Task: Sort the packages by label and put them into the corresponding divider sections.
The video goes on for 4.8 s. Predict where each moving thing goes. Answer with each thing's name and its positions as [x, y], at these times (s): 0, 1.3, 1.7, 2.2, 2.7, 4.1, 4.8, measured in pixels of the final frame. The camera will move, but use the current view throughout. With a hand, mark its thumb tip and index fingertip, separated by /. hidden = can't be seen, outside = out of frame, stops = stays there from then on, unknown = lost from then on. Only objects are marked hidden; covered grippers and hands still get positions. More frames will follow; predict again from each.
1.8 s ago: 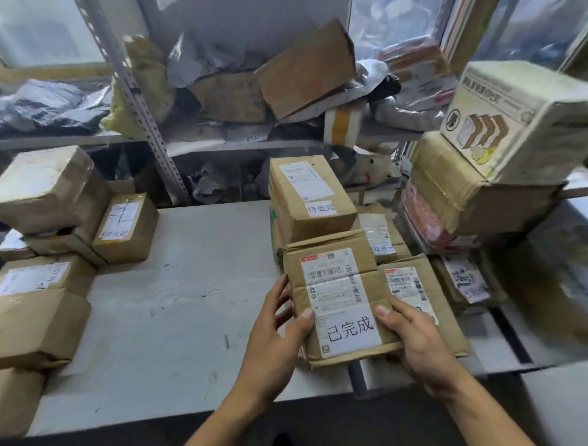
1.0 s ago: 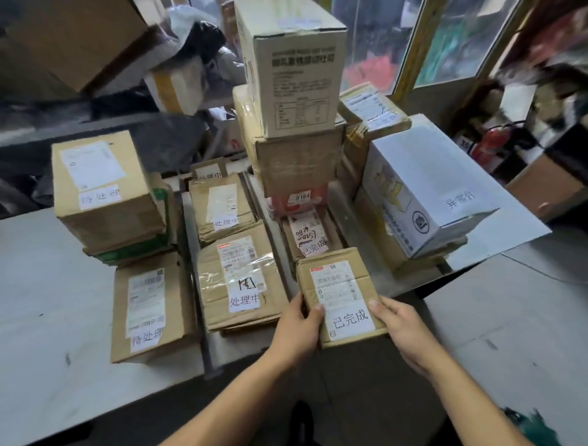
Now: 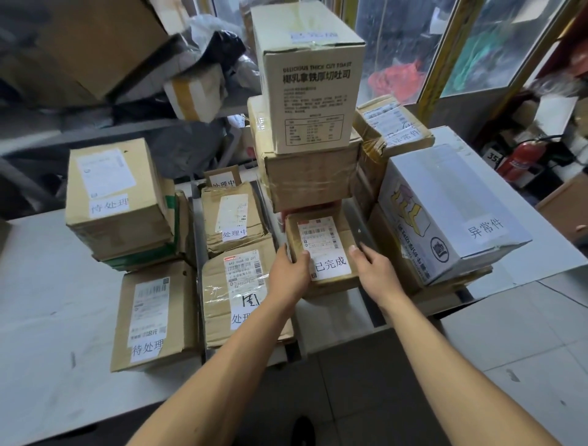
flat cardboard box labeled 已完成: [322, 248] hidden hidden hidden hidden [302, 252] [302, 252]
narrow yellow-taped box labeled 待处理: outside outside outside outside outside [59, 146] [84, 158]
left hand: [304, 247]/[294, 239] outside outside outside outside outside/[6, 152] outside/[24, 166]
right hand: [350, 247]/[346, 245] outside outside outside outside [44, 139]/[70, 147] [60, 147]/[96, 153]

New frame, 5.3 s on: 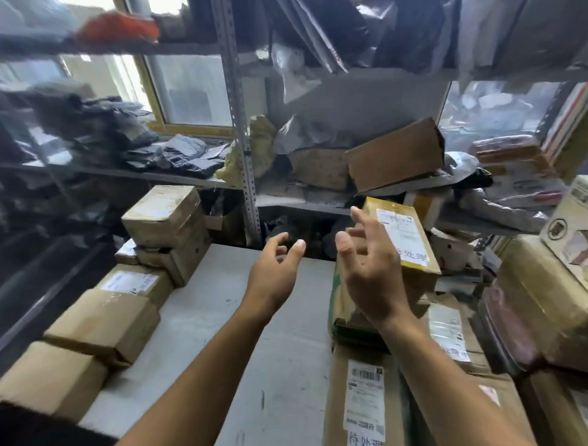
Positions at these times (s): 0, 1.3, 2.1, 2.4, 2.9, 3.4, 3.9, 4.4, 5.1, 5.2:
wide clear-taped brown box labeled 待处理: [162, 214] [161, 194] [231, 291] [255, 343] [325, 417] [376, 397] [373, 388] [364, 378] stops
left hand: [299, 239]/[287, 230] [123, 193]/[129, 193] [187, 306]/[202, 290] [211, 371]/[217, 345] outside/[281, 421] [351, 432]/[357, 411] [351, 419]/[353, 398] [321, 392]/[306, 359] [73, 376]/[71, 360] [46, 378]/[43, 365]
right hand: [341, 231]/[350, 205] [162, 198]/[166, 201] [255, 306]/[242, 304] [276, 376]/[262, 370] outside outside [414, 431]/[404, 436] [400, 412]/[416, 373] [128, 355]/[144, 319] [92, 365]/[109, 330]

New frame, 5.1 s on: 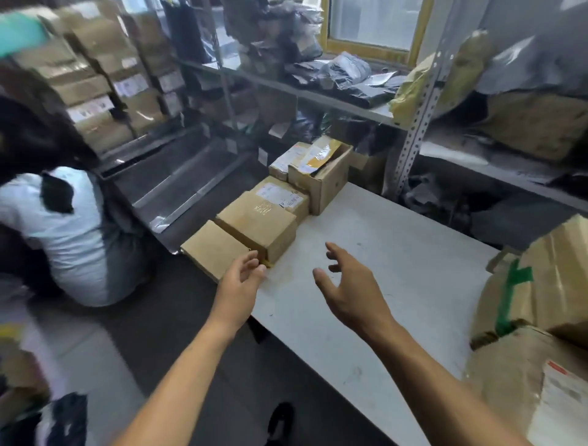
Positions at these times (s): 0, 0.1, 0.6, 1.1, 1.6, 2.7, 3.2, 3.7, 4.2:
small creased cardboard box labeled 已完成: [216, 249] [216, 249] [227, 257] [230, 275] [255, 240] [430, 299] [537, 383] outside outside
left hand: [262, 265]/[260, 250] [236, 255]/[234, 244] [190, 259]/[190, 252] [180, 264]/[183, 260] [207, 222]/[222, 228] [428, 271]/[421, 257] [554, 355]/[530, 326] outside outside
right hand: [314, 267]/[326, 239] [276, 261]/[287, 236] [200, 272]/[217, 241] [209, 259]/[221, 239] [250, 221]/[243, 219] [457, 291]/[446, 284] outside/[570, 377] outside outside

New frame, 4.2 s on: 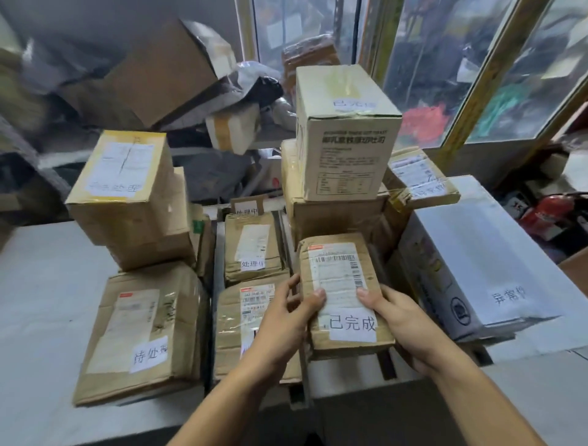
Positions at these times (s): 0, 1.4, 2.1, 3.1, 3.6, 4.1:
small creased cardboard box labeled 已完成: [342, 293] [368, 300] [365, 284] [350, 291] [363, 294] [375, 293]
left hand: [326, 293]/[307, 273] [342, 286]/[323, 269] [338, 258]/[337, 257] [325, 268]/[316, 258] [336, 276]/[319, 268] [338, 301]/[332, 287]
right hand: [359, 293]/[347, 287] [376, 284]/[366, 274] [369, 279]/[362, 262] [355, 290]/[366, 267] [376, 296]/[377, 280] [386, 305]/[399, 288]

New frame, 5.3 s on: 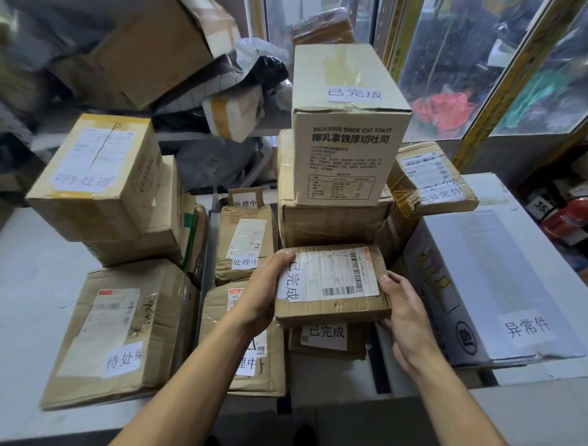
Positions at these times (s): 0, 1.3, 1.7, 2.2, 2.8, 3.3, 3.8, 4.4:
small creased cardboard box labeled 已完成: [331, 283] [356, 280] stops
left hand: [293, 254]/[306, 265] [14, 272]/outside outside outside outside outside outside outside
right hand: [382, 278]/[375, 269] [22, 295]/[51, 241] outside outside outside outside outside outside

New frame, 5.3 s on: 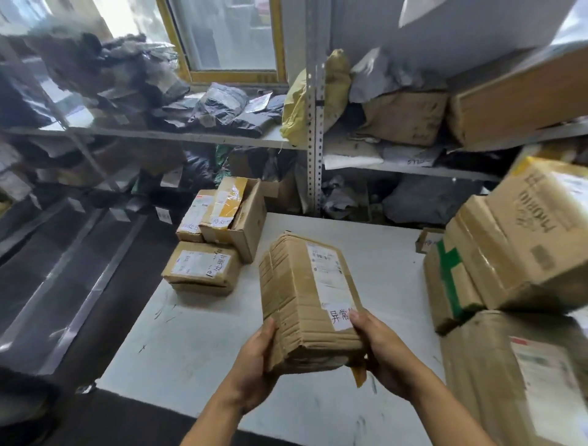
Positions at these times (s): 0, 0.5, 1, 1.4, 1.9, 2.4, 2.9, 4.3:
brown cardboard box labeled 异常件: [311, 303] [351, 318] [510, 394] outside outside outside outside hidden
left hand: [276, 318]/[295, 316] [322, 320]/[317, 296] [490, 410]/[473, 363] outside outside outside outside outside
right hand: [344, 309]/[334, 307] [383, 339]/[373, 325] outside/[563, 419] outside outside unknown

